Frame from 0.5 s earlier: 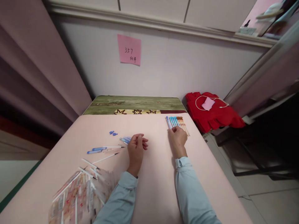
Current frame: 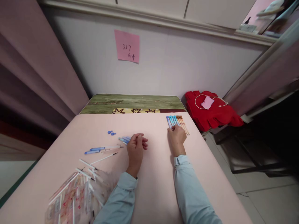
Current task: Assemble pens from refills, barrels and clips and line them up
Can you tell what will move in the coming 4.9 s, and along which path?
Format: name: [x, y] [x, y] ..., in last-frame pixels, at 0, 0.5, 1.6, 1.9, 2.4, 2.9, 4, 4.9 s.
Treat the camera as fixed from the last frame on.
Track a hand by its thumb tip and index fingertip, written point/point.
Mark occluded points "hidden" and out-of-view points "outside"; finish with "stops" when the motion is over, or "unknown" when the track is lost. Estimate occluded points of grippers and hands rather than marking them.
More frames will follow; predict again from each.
light blue pen barrel: hidden hidden [127, 149] [130, 150] [130, 148] [144, 144] [165, 152] hidden
left hand: [141, 135]/[143, 135] [143, 136]/[145, 136] [172, 164]/[170, 163] [173, 163]/[172, 161] [172, 162]/[171, 160] unknown
right hand: [170, 129]/[172, 129] [172, 129]/[173, 130] [134, 151]/[135, 150] [137, 152]/[138, 151] [137, 150]/[137, 149] [148, 141]/[149, 140] [128, 153]/[129, 155] [132, 131]/[133, 133]

